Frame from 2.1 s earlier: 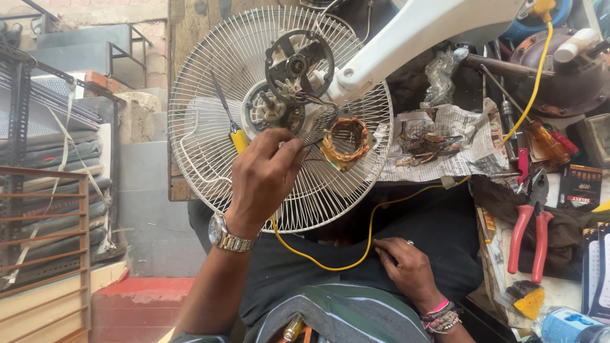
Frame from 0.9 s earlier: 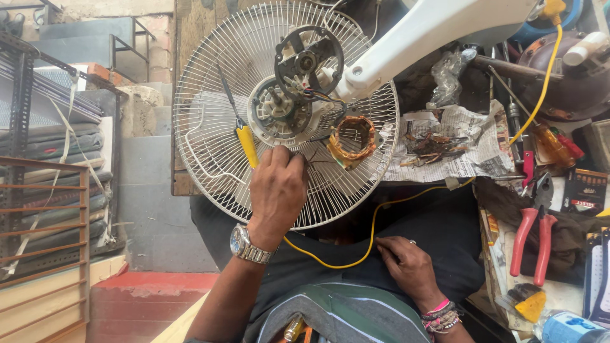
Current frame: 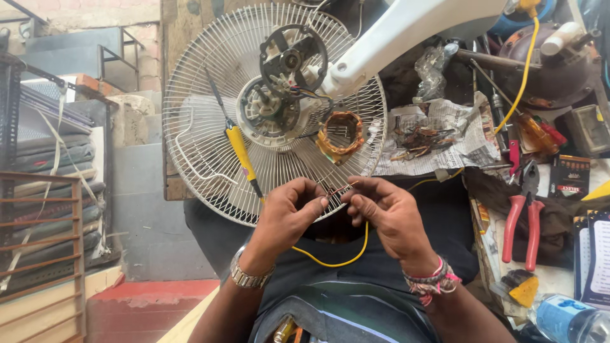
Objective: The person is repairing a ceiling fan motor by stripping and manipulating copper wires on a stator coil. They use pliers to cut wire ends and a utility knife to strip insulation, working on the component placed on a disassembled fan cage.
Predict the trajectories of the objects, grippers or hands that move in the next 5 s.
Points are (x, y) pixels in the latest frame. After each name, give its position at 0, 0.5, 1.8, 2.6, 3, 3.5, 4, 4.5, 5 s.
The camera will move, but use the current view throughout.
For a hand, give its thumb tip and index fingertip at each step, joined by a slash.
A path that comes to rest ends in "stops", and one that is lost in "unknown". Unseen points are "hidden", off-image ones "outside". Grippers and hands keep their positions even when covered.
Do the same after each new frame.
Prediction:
black-sleeved bundle of lead wires: (332, 191) (334, 190) (313, 184) (283, 158) (301, 154) (313, 150) stops
left hand: (326, 201)/(322, 200) (327, 190)/(329, 192) (300, 181)/(305, 180) (272, 169)/(276, 165) (299, 161)/(301, 156) (316, 158)/(314, 148) (317, 161)/(318, 153) stops
right hand: (357, 198)/(351, 181) (352, 188)/(348, 184) (328, 188)/(329, 178) (300, 151)/(302, 127) (317, 155)/(315, 143) (326, 160)/(326, 150) (325, 160)/(327, 151) (341, 159)/(339, 142) (342, 167)/(330, 148)

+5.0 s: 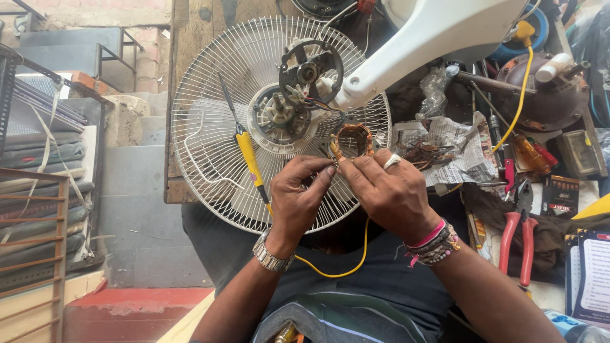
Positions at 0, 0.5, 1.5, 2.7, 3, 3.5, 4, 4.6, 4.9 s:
red-handled pliers: (520, 220) (520, 220) (520, 220) (520, 220) (520, 220) (520, 220) (521, 209) (553, 242) (407, 211)
left hand: (332, 170)/(332, 163) (330, 169)/(332, 160) (332, 166)/(333, 156) (331, 166)/(332, 156) (334, 166)/(335, 157) (328, 166)/(329, 158) (321, 163)/(319, 156) (335, 165)/(334, 159) (330, 168)/(330, 159)
right hand: (355, 177)/(345, 158) (357, 163)/(352, 143) (346, 163)/(357, 171) (354, 168)/(345, 149) (342, 160)/(347, 160) (348, 166)/(345, 147) (496, 230)/(529, 216) (515, 257)/(529, 251) (422, 240)/(411, 218)

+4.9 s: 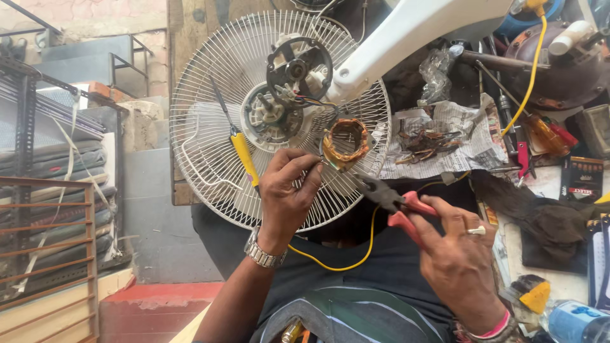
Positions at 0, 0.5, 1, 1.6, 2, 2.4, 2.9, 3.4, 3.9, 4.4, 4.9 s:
red-handled pliers: (400, 207) (373, 194) (362, 208) (365, 196) (358, 209) (353, 221) (365, 198) (346, 217) (486, 196) (528, 196) (530, 199)
left hand: (319, 167)/(319, 158) (318, 169)/(317, 159) (316, 169)/(318, 161) (311, 169)/(313, 159) (313, 169)/(315, 162) (311, 169)/(314, 162) (314, 168)/(316, 159) (309, 166)/(311, 158) (317, 168)/(307, 154) (305, 160)/(301, 153) (303, 160)/(304, 162)
right hand: (420, 235)/(407, 213) (404, 223)/(388, 198) (388, 247)/(370, 214) (392, 232)/(377, 198) (374, 246)/(369, 223) (375, 273)/(359, 249) (387, 233)/(375, 204) (362, 242)/(354, 242) (469, 218)/(473, 215) (507, 224)/(529, 233) (513, 233)/(538, 226)

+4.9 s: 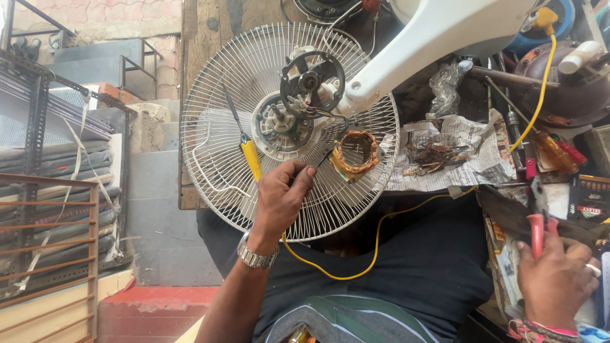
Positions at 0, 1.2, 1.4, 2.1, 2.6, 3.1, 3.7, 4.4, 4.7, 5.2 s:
black-sleeved bundle of lead wires: (321, 162) (323, 164) (324, 164) (320, 162) (304, 174) stops
left hand: (313, 169)/(314, 171) (319, 175)/(316, 172) (319, 178)/(317, 174) (316, 172)/(311, 168) (349, 195)/(347, 182) (338, 190)/(341, 178) (337, 180)/(335, 173) (352, 183)/(341, 177) stops
right hand: (521, 250)/(547, 244) (508, 246)/(529, 244) (509, 247)/(529, 244) (506, 247)/(534, 239) (396, 210)/(399, 200) (364, 179)/(363, 166) (365, 177)/(364, 164) (359, 177)/(359, 164) stops

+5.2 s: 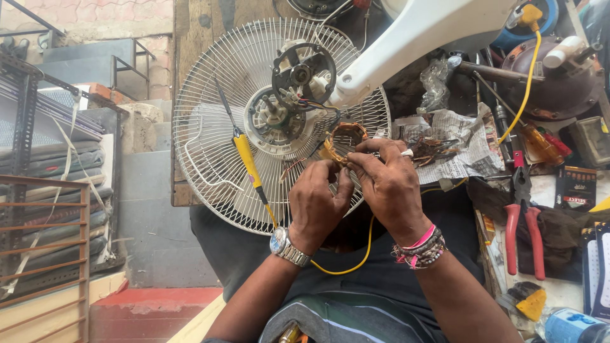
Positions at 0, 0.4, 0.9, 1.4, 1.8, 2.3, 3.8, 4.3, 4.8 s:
left hand: (346, 173)/(336, 168) (342, 170)/(335, 166) (338, 169)/(332, 168) (340, 172)/(332, 171) (331, 173)/(324, 169) (335, 173)/(328, 160) (338, 165)/(333, 158) (335, 167)/(332, 160) (330, 177)/(333, 163)

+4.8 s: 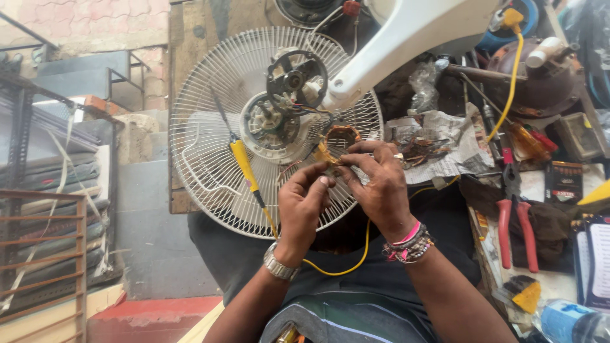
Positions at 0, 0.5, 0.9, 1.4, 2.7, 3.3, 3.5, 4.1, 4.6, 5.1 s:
small pink-red utility knife: (508, 156) (508, 156) hidden hidden (348, 174) (343, 167) stops
left hand: (324, 179)/(327, 165) (321, 182)/(329, 168) (321, 184)/(330, 169) (325, 190)/(337, 167) (319, 192)/(328, 169) stops
right hand: (341, 170)/(345, 158) (346, 172)/(348, 155) (494, 153)/(502, 148) (518, 158)/(532, 154) (353, 184)/(355, 174) (352, 181)/(349, 166) (352, 182)/(350, 165) (351, 179)/(347, 166) (354, 182)/(349, 170) (355, 181)/(352, 167)

